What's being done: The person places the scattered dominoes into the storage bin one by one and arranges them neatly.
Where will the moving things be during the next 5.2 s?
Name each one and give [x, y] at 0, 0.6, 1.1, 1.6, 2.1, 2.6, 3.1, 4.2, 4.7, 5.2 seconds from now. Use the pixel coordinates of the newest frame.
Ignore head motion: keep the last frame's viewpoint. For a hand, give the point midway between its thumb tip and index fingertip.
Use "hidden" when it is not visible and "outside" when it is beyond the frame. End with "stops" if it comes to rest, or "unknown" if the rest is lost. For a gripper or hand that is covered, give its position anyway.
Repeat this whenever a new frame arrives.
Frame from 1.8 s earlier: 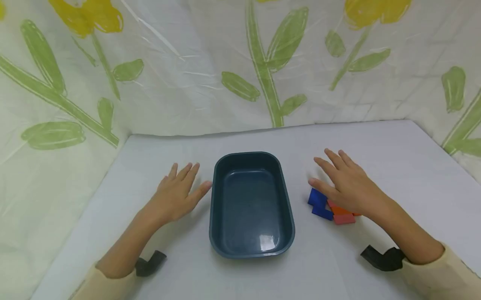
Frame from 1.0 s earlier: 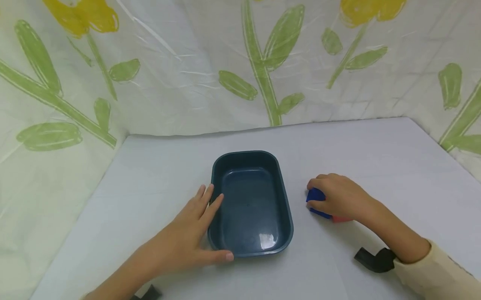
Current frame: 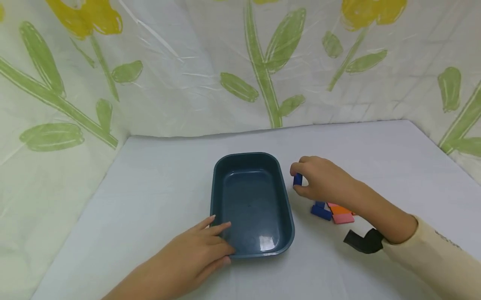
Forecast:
blue domino: [298, 179] [274, 173] [256, 173] hidden hidden hidden hidden hidden hidden [231, 183]
right hand: [292, 184] [268, 179] [251, 179] [240, 177] [230, 182] [228, 186] [227, 187] [224, 187] [225, 189] [234, 200]

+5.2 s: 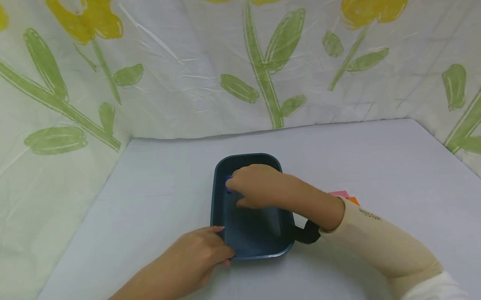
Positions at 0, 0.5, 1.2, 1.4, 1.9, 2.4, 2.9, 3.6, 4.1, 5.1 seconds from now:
blue domino: hidden hidden [323, 201] [323, 201] [321, 203] [322, 200] [324, 198] [322, 194] [307, 184] [266, 181]
right hand: [234, 201] [271, 197] [320, 202] [320, 204] [318, 203] [318, 204] [319, 204] [318, 202] [303, 194] [268, 184]

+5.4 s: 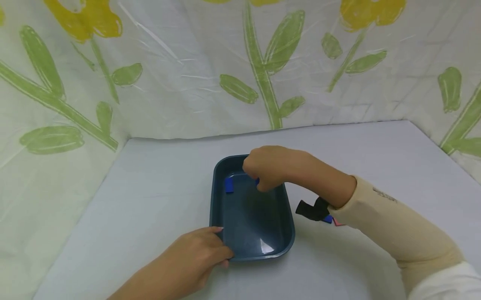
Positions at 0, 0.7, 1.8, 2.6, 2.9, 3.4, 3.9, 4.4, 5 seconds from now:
blue domino: [257, 181] hidden hidden hidden hidden [236, 186] stops
blue domino: [328, 219] [328, 219] [328, 219] [328, 219] [328, 219] [328, 219] [328, 219] [328, 219] [313, 211]
right hand: [260, 179] [244, 179] [234, 188] [233, 187] [232, 189] [237, 183] [279, 184] [309, 215] [307, 215]

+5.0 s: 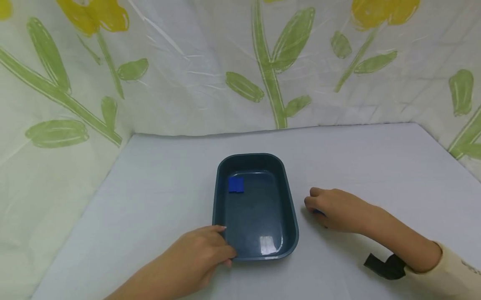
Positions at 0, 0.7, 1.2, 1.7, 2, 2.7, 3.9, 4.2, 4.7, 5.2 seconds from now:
blue domino: [319, 213] [323, 221] [321, 220] [322, 215] [319, 207] [304, 187] [269, 173] [264, 171] [257, 174] hidden
right hand: [311, 216] [315, 227] [316, 225] [316, 221] [314, 214] [298, 195] [269, 178] [264, 176] [256, 178] [253, 181]

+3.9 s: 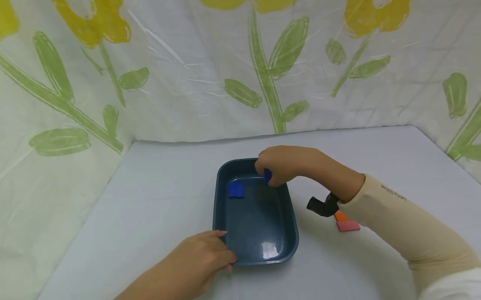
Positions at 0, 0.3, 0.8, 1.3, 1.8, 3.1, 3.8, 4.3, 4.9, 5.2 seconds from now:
blue domino: [268, 176] [263, 174] [257, 178] hidden hidden hidden [247, 190] stops
right hand: [268, 182] [264, 180] [255, 182] [253, 184] [247, 188] [236, 193] [242, 192] [279, 199] [331, 208] [351, 216]

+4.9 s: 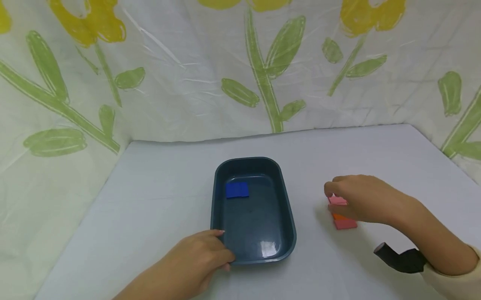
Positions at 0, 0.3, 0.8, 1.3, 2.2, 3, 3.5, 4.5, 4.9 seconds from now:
orange domino: [355, 211] [355, 211] [356, 212] [353, 215] [330, 217] [298, 195] [280, 185] [257, 186] [253, 189]
right hand: [328, 206] [348, 215] [349, 218] [346, 220] [323, 227] [294, 201] [277, 192] [253, 188] [248, 191]

